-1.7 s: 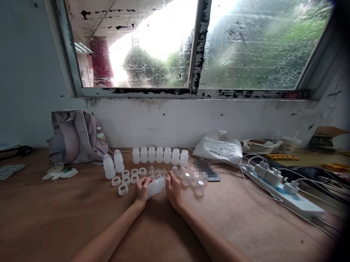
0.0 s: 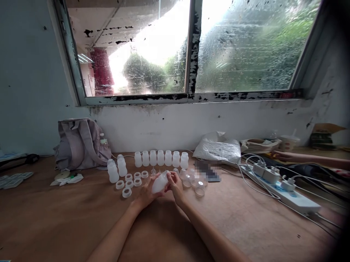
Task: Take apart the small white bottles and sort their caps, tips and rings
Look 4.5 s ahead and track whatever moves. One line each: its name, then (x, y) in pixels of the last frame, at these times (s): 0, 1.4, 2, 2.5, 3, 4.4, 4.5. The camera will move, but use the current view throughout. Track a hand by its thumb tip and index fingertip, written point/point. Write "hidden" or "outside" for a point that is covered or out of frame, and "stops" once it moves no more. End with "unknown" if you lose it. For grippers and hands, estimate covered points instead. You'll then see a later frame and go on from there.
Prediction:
white baby bottle with clear cap: (160, 183) (140, 163) (130, 162) stops
white screw ring: (138, 183) (138, 183) (138, 183) (138, 183) (138, 182) (158, 185) (158, 187)
clear silicone nipple: hidden (168, 180) (168, 180) hidden hidden (158, 186) (158, 187)
left hand: (163, 193)/(159, 174) (143, 153)/(141, 150) (132, 154)/(131, 151) (141, 165)/(138, 164) (143, 182)/(141, 181) (158, 192)/(161, 183) (158, 192)/(162, 183)
right hand: (170, 174)/(166, 174) (171, 176)/(167, 179) (168, 177)/(165, 181) (165, 180)/(163, 180) (168, 180)/(166, 174) (158, 188)/(156, 189) (159, 188)/(157, 190)

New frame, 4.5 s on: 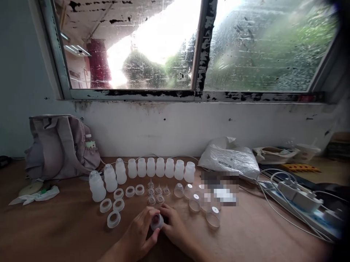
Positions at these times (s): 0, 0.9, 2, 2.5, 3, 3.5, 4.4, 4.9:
white screw ring: (156, 222) (154, 228) (154, 224) (158, 217) (164, 213) (164, 214) (163, 214) (162, 216)
clear silicone nipple: (156, 219) (154, 224) (155, 215) (157, 209) (163, 205) (162, 207) stops
left hand: (156, 228)/(162, 213) (156, 234)/(159, 220) (154, 205)/(155, 210) (155, 199)/(157, 205) (164, 210)/(164, 204) (163, 213)/(163, 207) (160, 215)/(164, 206) (161, 216)/(164, 208)
right hand: (158, 218)/(155, 221) (165, 218)/(155, 216) (159, 221)/(153, 211) (158, 215)/(158, 209) (166, 206)/(166, 207) (166, 210)/(166, 209) (166, 209)/(164, 206) (164, 209)/(163, 207)

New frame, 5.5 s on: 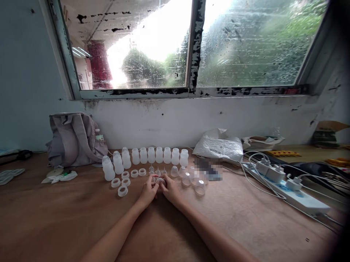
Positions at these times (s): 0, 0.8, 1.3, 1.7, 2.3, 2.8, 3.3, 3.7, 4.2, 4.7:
white baby bottle body: (136, 156) (136, 156) (135, 155) (136, 157) (144, 182) (149, 181) (151, 182) (150, 185) stops
white screw ring: (160, 182) (157, 180) (157, 183) (156, 183) (156, 183) (160, 178) (162, 175) (163, 179) stops
clear silicone nipple: (160, 180) (161, 180) (160, 181) (159, 181) (159, 182) (164, 177) (167, 174) (167, 177) stops
left hand: (159, 183)/(159, 177) (154, 178)/(156, 176) (143, 161)/(140, 152) (140, 157)/(138, 156) (147, 178)/(146, 172) (154, 185)/(151, 174) (152, 185)/(151, 175) (153, 186)/(155, 177) (150, 182)/(153, 176) (150, 182)/(153, 176)
right hand: (162, 182)/(159, 181) (162, 177)/(162, 180) (161, 179)/(163, 181) (160, 179)/(161, 182) (160, 180)/(161, 184) (165, 173)/(165, 177) (170, 170)/(169, 173) (169, 170)/(173, 179) (167, 173)/(169, 177) (166, 174)/(166, 176)

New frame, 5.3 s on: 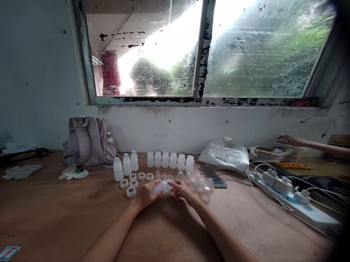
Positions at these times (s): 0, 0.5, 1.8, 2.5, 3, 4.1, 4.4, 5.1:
white baby bottle body: (160, 188) (161, 187) (166, 200) (174, 199) (172, 202) (169, 198) (159, 184) (157, 186)
white screw ring: (168, 186) (169, 184) (172, 187) (178, 186) (174, 188) (172, 186) (165, 179) (165, 183)
clear dome cap: (192, 185) (192, 185) (192, 185) (192, 185) (192, 185) (192, 185) (192, 185) (173, 178)
left hand: (162, 191)/(163, 182) (164, 194)/(162, 182) (166, 189)/(175, 199) (176, 195)/(182, 199) (176, 197)/(178, 202) (174, 200)/(172, 190) (162, 190)/(159, 179) (161, 191)/(159, 180)
right hand: (169, 181)/(171, 185) (169, 181)/(174, 191) (172, 180)/(166, 177) (175, 179)/(173, 182) (172, 183)/(172, 184) (169, 184)/(169, 183) (181, 173)/(179, 171) (177, 175)/(175, 173)

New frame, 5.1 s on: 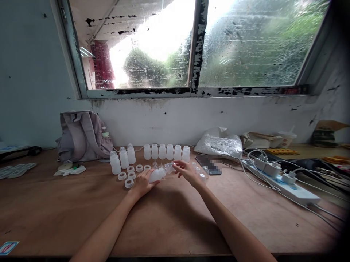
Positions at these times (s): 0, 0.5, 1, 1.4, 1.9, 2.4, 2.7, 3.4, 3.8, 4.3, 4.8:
white baby bottle body: (155, 176) (157, 177) (160, 184) (166, 179) (162, 178) (159, 170) (145, 152) (140, 153) stops
white screw ring: (162, 172) (164, 173) (167, 180) (169, 170) (161, 169) (158, 161) (144, 145) (139, 148) stops
clear silicone nipple: (165, 171) (168, 172) (165, 170) (164, 168) (161, 165) (157, 157) hidden hidden hidden (139, 144) (139, 144)
clear dome cap: (170, 168) (168, 172) (170, 178) (171, 167) (162, 166) (158, 157) (143, 141) (139, 145) stops
white screw ring: (129, 183) (129, 183) (129, 183) (129, 183) (129, 183) (129, 183) (129, 183) (129, 183) (129, 183) (130, 183) (159, 169)
clear silicone nipple: (163, 172) (163, 172) (163, 172) (163, 172) (163, 172) (163, 172) (163, 172) (163, 172) (163, 172) (163, 172) (163, 179)
left hand: (158, 181)/(156, 170) (160, 183)/(158, 172) (164, 191)/(163, 178) (167, 185)/(167, 173) (164, 183)/(158, 165) (159, 154)/(157, 153) (146, 140)/(143, 139) (141, 144)/(138, 144) (142, 144)/(140, 140) (133, 184)/(132, 182) (157, 172)/(159, 171)
right hand: (174, 165)/(172, 163) (170, 168)/(170, 170) (171, 174)/(172, 179) (170, 167)/(168, 166) (168, 170)/(165, 173) (169, 170)/(167, 173) (167, 172)/(166, 172) (168, 172)/(166, 172) (170, 174)/(168, 174) (165, 175)/(164, 173) (167, 181)/(164, 178)

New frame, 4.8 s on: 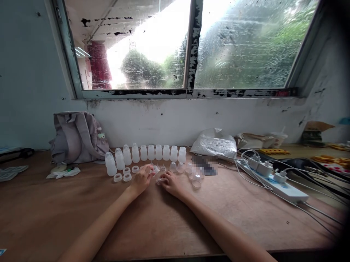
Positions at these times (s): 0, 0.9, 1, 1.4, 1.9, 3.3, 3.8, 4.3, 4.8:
white screw ring: (155, 170) (161, 179) (161, 180) (160, 181) (160, 180) (157, 182) (162, 179) stops
left hand: (153, 174)/(154, 172) (160, 184)/(162, 182) (160, 185)/(162, 183) (160, 185)/(160, 179) (160, 185)/(159, 178) (156, 176)/(157, 178) (160, 179)/(161, 177) (160, 183)/(161, 178) (159, 183)/(161, 178)
right hand: (162, 182)/(160, 179) (170, 181)/(162, 175) (169, 181)/(162, 175) (168, 181)/(162, 177) (166, 182)/(160, 179) (161, 183)/(158, 180) (164, 178)/(164, 176) stops

